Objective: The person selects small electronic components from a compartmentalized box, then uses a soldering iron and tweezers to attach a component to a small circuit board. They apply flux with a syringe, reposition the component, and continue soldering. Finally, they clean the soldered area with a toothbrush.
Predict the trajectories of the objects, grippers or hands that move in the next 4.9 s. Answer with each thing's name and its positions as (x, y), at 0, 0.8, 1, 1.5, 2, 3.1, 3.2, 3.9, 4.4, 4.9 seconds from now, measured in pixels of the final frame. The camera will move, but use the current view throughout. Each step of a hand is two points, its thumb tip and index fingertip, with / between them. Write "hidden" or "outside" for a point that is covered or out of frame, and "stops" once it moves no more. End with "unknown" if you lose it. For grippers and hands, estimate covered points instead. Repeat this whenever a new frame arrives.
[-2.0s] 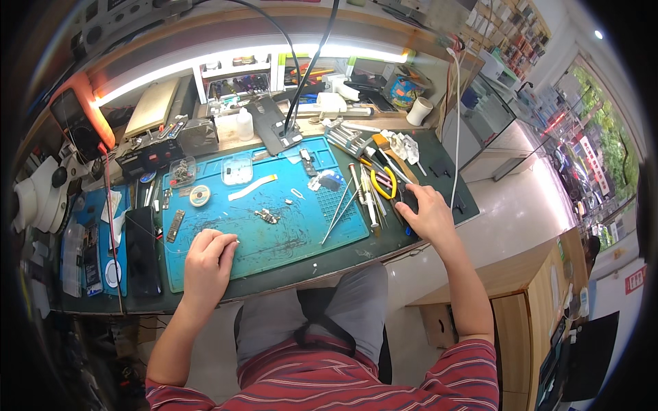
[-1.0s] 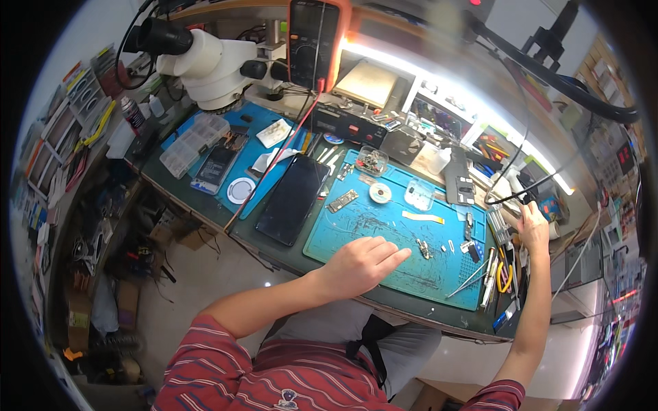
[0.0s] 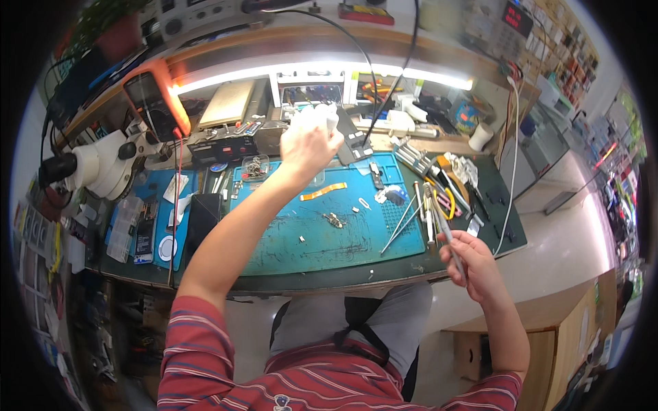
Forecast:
white toothbrush: (447, 232) (379, 299) (383, 299) (384, 300) (393, 288) (329, 260) (328, 263) (335, 265) (333, 262) (329, 259)
small translucent squeeze bottle: (331, 119) (318, 258) (322, 260) (321, 254) (308, 121) (310, 135) stops
left hand: (324, 131)/(321, 118) (295, 256)/(319, 242) (298, 256)/(322, 243) (298, 253)/(321, 237) (313, 127)/(307, 116) (287, 273)/(295, 246) stops
right hand: (450, 240)/(436, 234) (397, 303)/(366, 291) (399, 302)/(369, 291) (401, 304)/(370, 292) (415, 296)/(385, 283) (350, 285)/(338, 259) (349, 286)/(336, 261) (359, 288)/(343, 266) (354, 283)/(339, 261) (352, 282)/(337, 260)

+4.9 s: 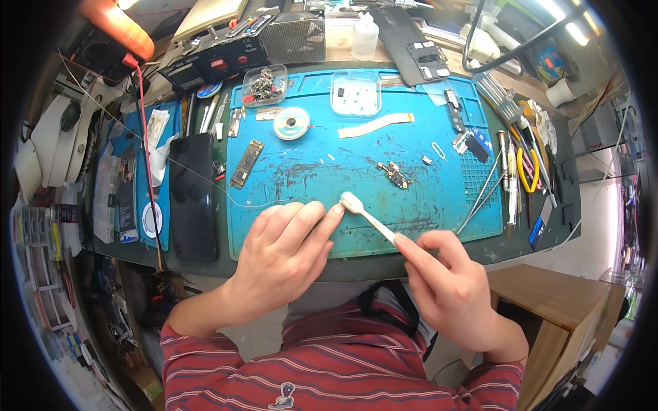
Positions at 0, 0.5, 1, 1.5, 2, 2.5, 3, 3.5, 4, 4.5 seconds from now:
white toothbrush: (388, 233) (383, 229) (388, 233) (393, 236) (397, 239) (390, 231) (384, 227) (386, 229) (407, 208) (506, 154)
left hand: (321, 247)/(335, 212) (321, 247)/(335, 212) (318, 247)/(335, 212) (317, 245)/(334, 213) (314, 247)/(337, 214) (317, 248)/(334, 214) (311, 249)/(332, 215) (306, 250)/(332, 216) (304, 252)/(331, 217) (316, 242)/(329, 210)
right hand: (415, 269)/(401, 240) (411, 267)/(398, 235) (418, 265)/(404, 237) (423, 268)/(408, 239) (424, 266)/(410, 238) (419, 261)/(403, 233) (418, 264)/(405, 236) (422, 265)/(405, 235) (433, 257)/(421, 218) (517, 192)/(514, 165)

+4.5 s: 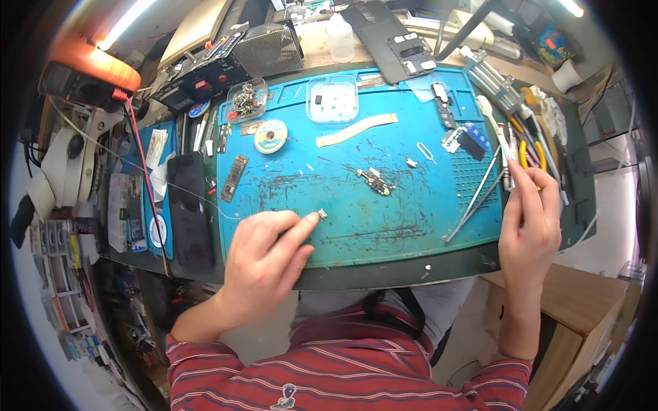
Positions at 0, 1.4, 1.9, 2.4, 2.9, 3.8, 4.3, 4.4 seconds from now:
white toothbrush: (505, 149) (518, 144) stops
small black circuit board: (374, 182) (361, 140) (358, 156) (355, 161) (354, 164) (353, 169) stops
left hand: (304, 250)/(312, 219) (333, 148)/(347, 140) (338, 161)/(341, 144) (341, 162)/(341, 139) (342, 161)/(341, 136) (347, 168)/(351, 161) (348, 172)/(349, 165) (348, 173)/(349, 166)
right hand: (520, 191)/(515, 160) (370, 141)/(364, 130) (370, 163)/(362, 149) (369, 168)/(359, 153) (369, 171)/(359, 156) (369, 179)/(362, 162) (368, 184)/(361, 162) (368, 186)/(360, 166)

